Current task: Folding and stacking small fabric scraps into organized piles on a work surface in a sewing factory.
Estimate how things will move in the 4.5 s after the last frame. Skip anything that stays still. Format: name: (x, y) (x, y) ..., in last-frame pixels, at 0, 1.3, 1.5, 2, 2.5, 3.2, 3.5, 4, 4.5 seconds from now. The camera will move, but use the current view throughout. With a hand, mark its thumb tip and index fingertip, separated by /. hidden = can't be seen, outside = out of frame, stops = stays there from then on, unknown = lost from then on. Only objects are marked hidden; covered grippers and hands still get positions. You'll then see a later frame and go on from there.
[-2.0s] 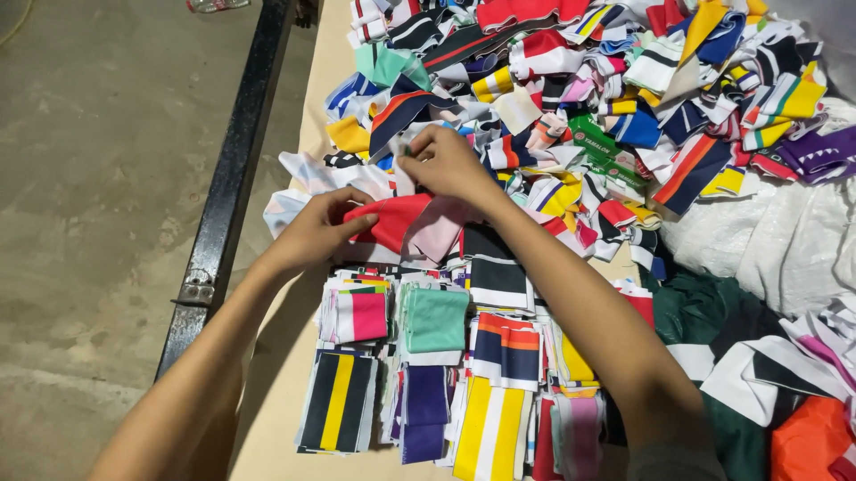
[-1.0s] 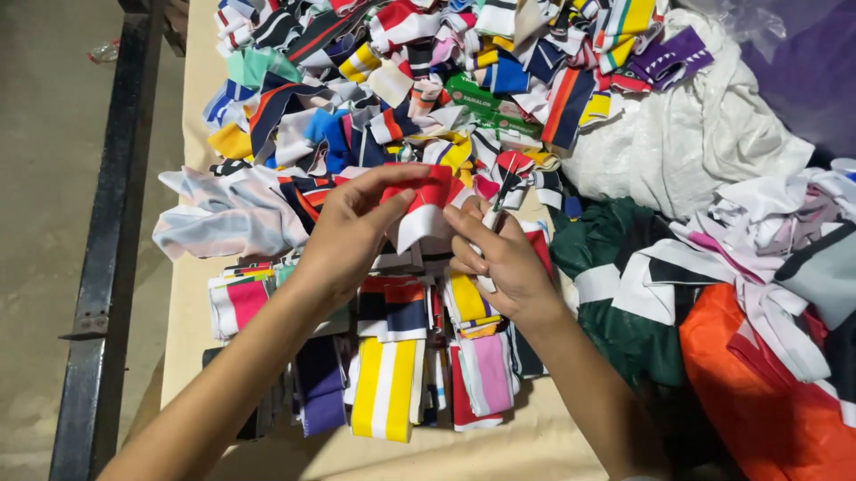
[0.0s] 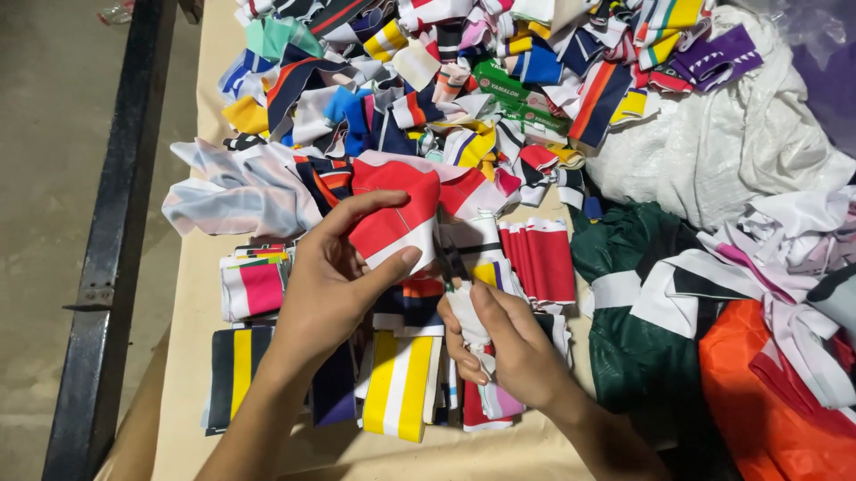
red, white and pink fabric piece: (405, 211) (413, 227) (413, 226) (408, 222) (403, 224) (400, 221) (403, 225) (408, 220) (416, 221)
thread snips with white wrapped handle: (464, 302) (462, 324) (460, 321) (458, 315) stops
left hand: (416, 251)/(404, 205) (431, 287)/(414, 229) (431, 286)/(415, 228) (430, 281)/(414, 223) (429, 276)/(413, 215) (429, 278)/(416, 213) (431, 279)/(416, 214) stops
right hand: (471, 287)/(450, 334) (466, 308)/(437, 329) (461, 308)/(434, 319) (459, 303)/(432, 314) (460, 297)/(435, 310) (461, 294)/(438, 318) (461, 295)/(439, 317) (461, 294)/(432, 304) (463, 298)/(427, 291)

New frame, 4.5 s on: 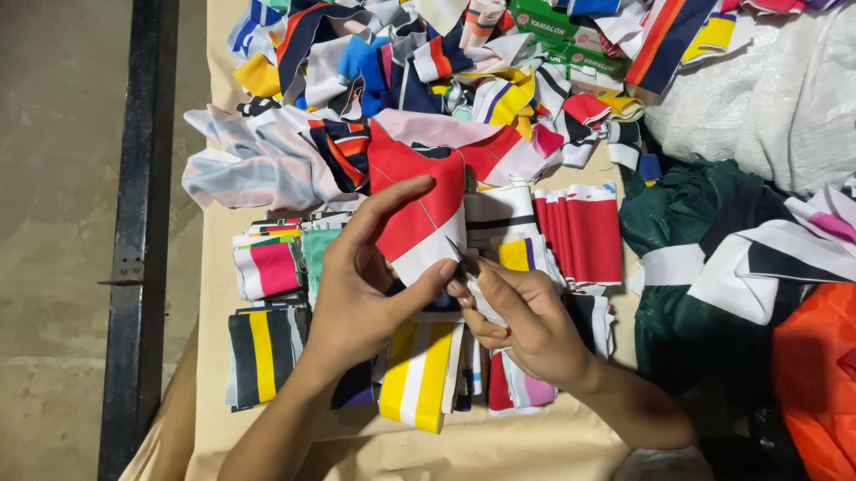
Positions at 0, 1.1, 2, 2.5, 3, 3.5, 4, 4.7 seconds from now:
red, white and pink fabric piece: (425, 191) (417, 193) (415, 204) (373, 220) (372, 194) (371, 194) (371, 201) (375, 189)
thread snips with white wrapped handle: (477, 289) (480, 289) (517, 285) (477, 290) (467, 281) (463, 284) (464, 282) (456, 279)
left hand: (449, 261)/(429, 183) (447, 263)/(424, 182) (462, 269)/(448, 164) (424, 283)/(405, 178) (404, 264)/(385, 159) (404, 263)/(382, 157) (407, 268)/(377, 156) (383, 232)/(383, 211)
right hand: (484, 277)/(444, 267) (484, 278)/(445, 273) (527, 271)/(488, 290) (485, 271)/(463, 290) (473, 274)/(441, 279) (468, 276)/(430, 276) (471, 276)/(435, 276) (460, 269)/(438, 294)

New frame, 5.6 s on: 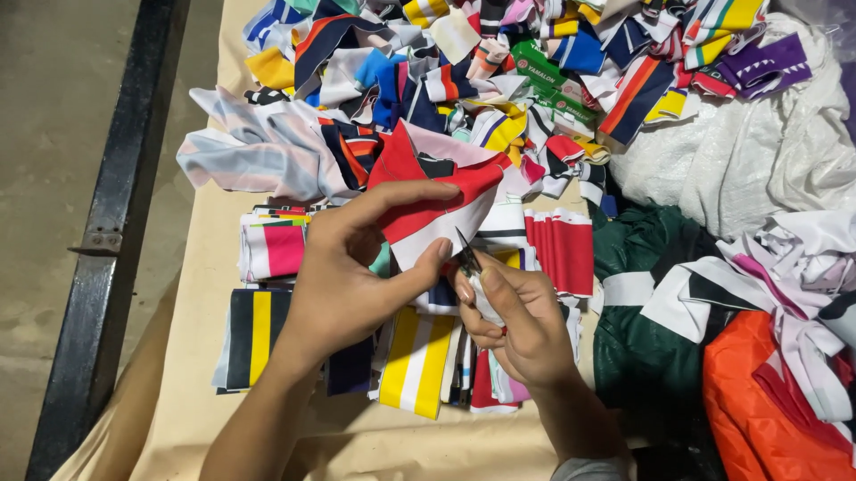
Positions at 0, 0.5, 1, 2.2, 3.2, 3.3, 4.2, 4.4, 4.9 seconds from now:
red, white and pink fabric piece: (435, 190) (434, 199) (434, 204) (430, 203) (445, 205) (448, 205) (469, 198) stops
thread snips with white wrapped handle: (479, 281) (475, 282) (472, 282) (475, 283) (472, 285) (471, 284) (467, 284) stops
left hand: (447, 244)/(452, 191) (446, 247)/(452, 193) (447, 252)/(451, 193) (447, 256)/(454, 198) (460, 261)/(462, 197) (460, 262)/(462, 199) (467, 251)/(474, 205) (467, 257)/(469, 202) (467, 258)/(467, 201)
right hand: (484, 274)/(454, 284) (481, 276)/(452, 289) (479, 277)/(446, 279) (481, 277)/(448, 278) (479, 278)/(448, 281) (478, 277)/(445, 274) (476, 280)/(446, 290) (475, 284)/(439, 266) (473, 286)/(440, 279)

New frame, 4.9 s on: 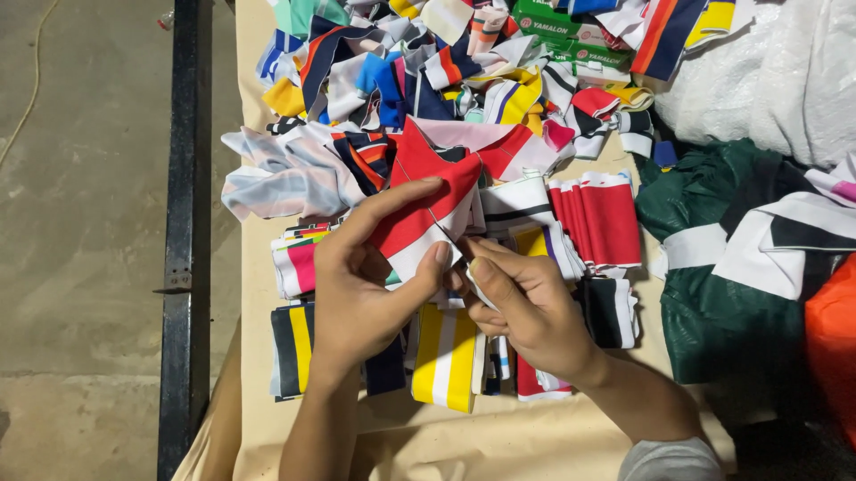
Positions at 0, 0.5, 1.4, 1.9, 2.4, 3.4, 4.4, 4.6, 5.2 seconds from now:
red, white and pink fabric piece: (432, 187) (426, 187) (433, 189) (433, 191) (434, 193) (437, 198) (428, 211) stops
left hand: (446, 244)/(435, 186) (444, 246)/(437, 184) (450, 253)/(437, 182) (456, 255)/(440, 182) (462, 260)/(444, 180) (464, 266)/(453, 182) (444, 262)/(436, 181) (447, 265)/(442, 188) (450, 265)/(442, 184)
right hand: (477, 268)/(448, 266) (478, 268)/(444, 257) (480, 264)/(453, 275) (481, 266)/(468, 292) (482, 265)/(472, 296) (485, 261)/(496, 301) (478, 267)/(454, 278) (479, 269)/(453, 275) (483, 265)/(463, 284)

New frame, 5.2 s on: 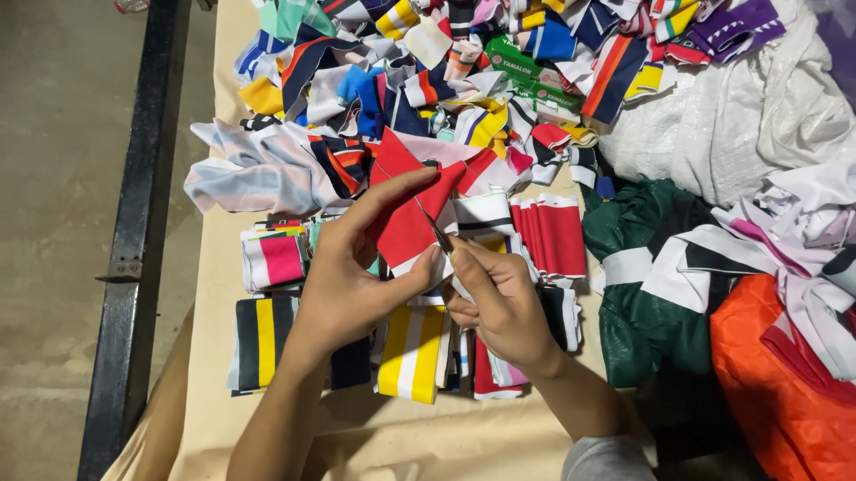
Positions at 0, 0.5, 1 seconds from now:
right hand: (457, 258)/(436, 276) (457, 258)/(432, 256) (457, 256)/(435, 261)

